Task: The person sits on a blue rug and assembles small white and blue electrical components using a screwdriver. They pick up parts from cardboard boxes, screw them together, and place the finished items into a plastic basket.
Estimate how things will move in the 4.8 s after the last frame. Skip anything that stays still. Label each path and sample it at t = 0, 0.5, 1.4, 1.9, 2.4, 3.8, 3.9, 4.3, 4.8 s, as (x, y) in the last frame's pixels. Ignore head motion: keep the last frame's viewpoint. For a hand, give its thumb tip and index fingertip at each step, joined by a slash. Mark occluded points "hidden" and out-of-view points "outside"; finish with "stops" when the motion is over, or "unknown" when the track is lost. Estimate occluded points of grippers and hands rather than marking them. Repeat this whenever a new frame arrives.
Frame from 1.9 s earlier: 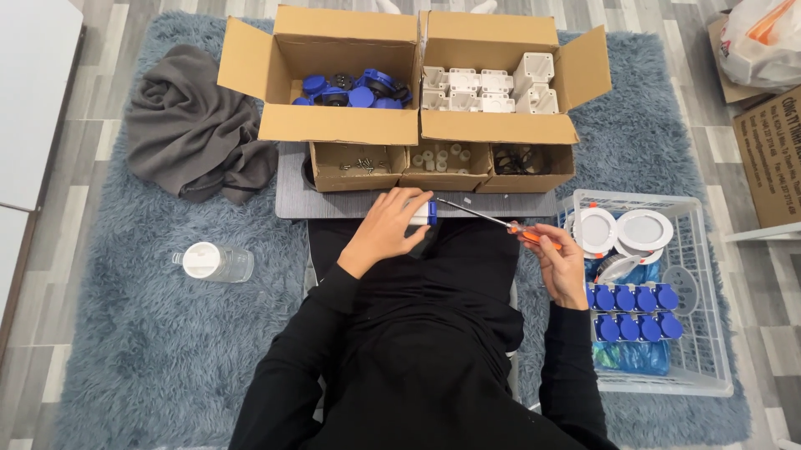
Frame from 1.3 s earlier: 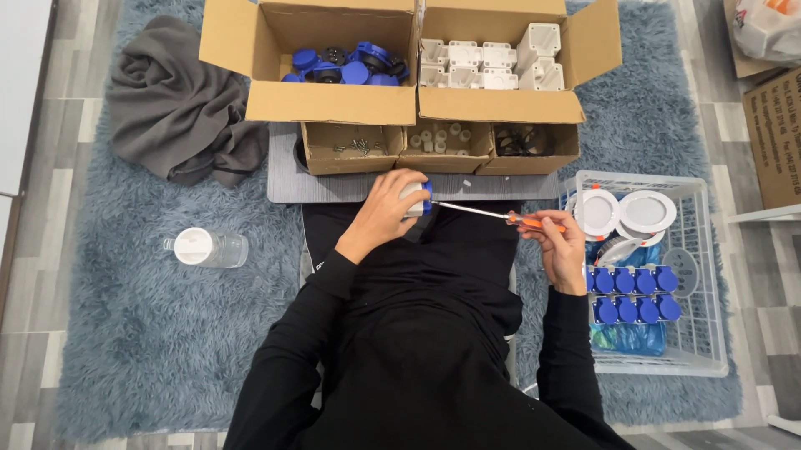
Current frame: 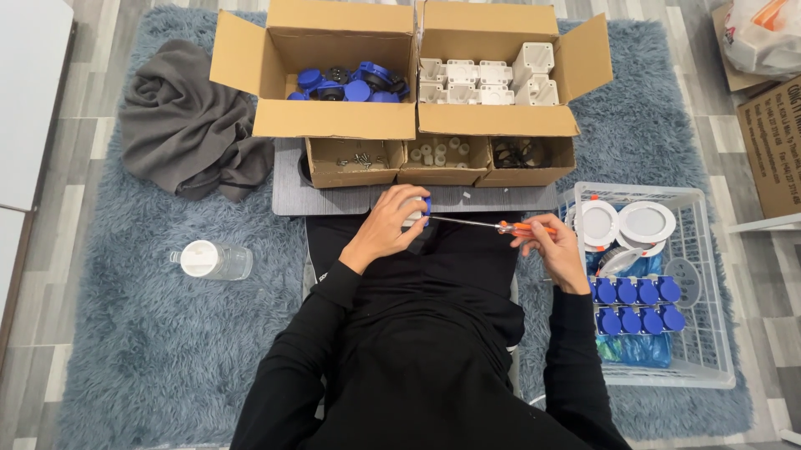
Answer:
orange-handled screwdriver: (503, 228) (501, 228) (498, 233) (500, 235) (503, 234) (508, 233) (508, 233) (508, 234) (508, 243)
white square plastic housing: (412, 214) (411, 214) (410, 215) (410, 216) (409, 217) (410, 221) (414, 224) (426, 224) (426, 224)
blue and black socket cover: (427, 211) (426, 212) (424, 212) (424, 212) (424, 213) (424, 218) (424, 232) (417, 241) (417, 241)
left hand: (426, 219)/(425, 212) (423, 220)/(424, 212) (419, 222)/(422, 214) (420, 222)/(422, 214) (422, 222)/(422, 214) (433, 218)/(435, 210) (434, 217)/(436, 212) (422, 206)/(418, 207) (372, 159)/(359, 164)
right hand: (535, 220)/(524, 219) (517, 235)/(519, 220) (523, 224)/(515, 220) (521, 228)/(511, 229) (520, 239)/(520, 229) (531, 234)/(527, 228) (531, 234)/(527, 228) (531, 236)/(525, 229) (529, 243)/(521, 238)

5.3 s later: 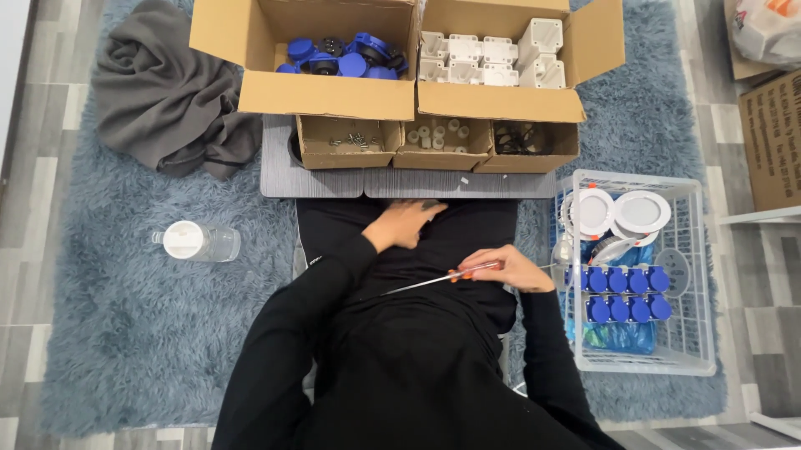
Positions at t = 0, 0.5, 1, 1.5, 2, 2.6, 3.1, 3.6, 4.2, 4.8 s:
white square plastic housing: (428, 206) (427, 214) (413, 218) (401, 234) (396, 238) (403, 254) (401, 257) (405, 263) (406, 262) (398, 264)
blue and black socket cover: (420, 226) (423, 227) (417, 238) (409, 248) (413, 251) (423, 254) (419, 256) (421, 262) (423, 260) (416, 266)
left hand: (415, 236)/(441, 204) (426, 237)/(434, 200) (431, 228)/(418, 209) (413, 232)/(417, 218) (411, 248)/(405, 236) (422, 267)/(422, 244) (419, 267)/(419, 248) (423, 275)/(422, 251) (423, 272)/(422, 253) (416, 283)/(413, 254)
right hand: (475, 276)/(466, 265) (464, 289)/(455, 278) (455, 291)/(451, 278) (428, 259)/(426, 236) (409, 261)/(410, 240) (426, 265)/(421, 255) (424, 264)/(421, 259) (428, 266)/(431, 264) (437, 249)/(444, 248) (384, 134)/(390, 127)

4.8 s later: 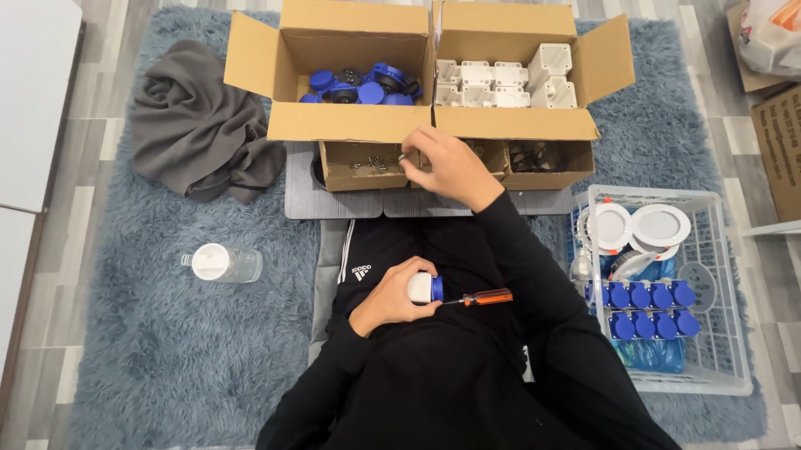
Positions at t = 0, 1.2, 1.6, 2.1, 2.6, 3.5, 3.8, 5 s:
white square plastic housing: (419, 288) (428, 296) (428, 296) (424, 296) (412, 281) (410, 206) stops
blue and black socket cover: (437, 289) (446, 295) (443, 295) (440, 295) (431, 279) (421, 200) (417, 200) (441, 255)
left hand: (437, 306)/(434, 277) (443, 313)/(437, 279) (443, 312)/(443, 280) (440, 311)/(439, 280) (434, 298)/(425, 263) (429, 213)/(429, 184) (428, 214)/(432, 184) (449, 265)/(453, 238)
right hand: (405, 163)/(411, 157) (449, 288)/(448, 287) (446, 288)/(454, 284) (415, 191)/(418, 188) (420, 215)/(419, 203) (422, 279)/(424, 273) (423, 279)/(425, 272) (457, 246)/(449, 244)

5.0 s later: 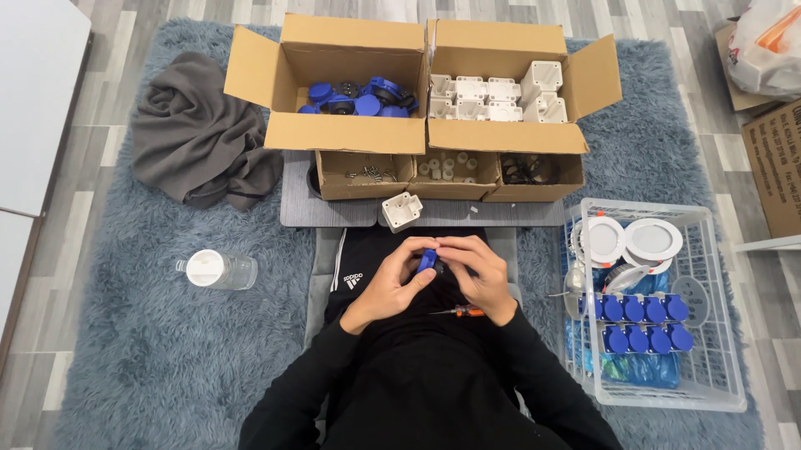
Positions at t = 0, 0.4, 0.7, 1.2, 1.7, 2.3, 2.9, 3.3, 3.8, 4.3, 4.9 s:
orange-handled screwdriver: (459, 311) (459, 311) (459, 311) (459, 311) (457, 310) (476, 307) (467, 280) (465, 283) (463, 284) stops
blue and black socket cover: (428, 262) (411, 249) (387, 242) (396, 254) (391, 260) (379, 254) (375, 239) (376, 240) (378, 242) stops
left hand: (436, 272)/(440, 246) (414, 253)/(412, 229) (378, 240)/(379, 219) (397, 259)/(389, 233) (405, 268)/(389, 244) (385, 256)/(368, 238) (377, 231)/(381, 219) (386, 234)/(386, 219) (388, 234)/(383, 223) (389, 236)/(382, 227) (384, 240)/(384, 229)
right hand: (444, 254)/(436, 251) (473, 237)/(466, 245) (544, 193)/(538, 196) (565, 170)/(565, 161) (465, 314)/(467, 301) (482, 315)/(479, 306) (474, 291)/(469, 275) (471, 293)/(468, 277) (467, 294)/(466, 279) (465, 294)/(465, 277) (459, 298)/(457, 281)

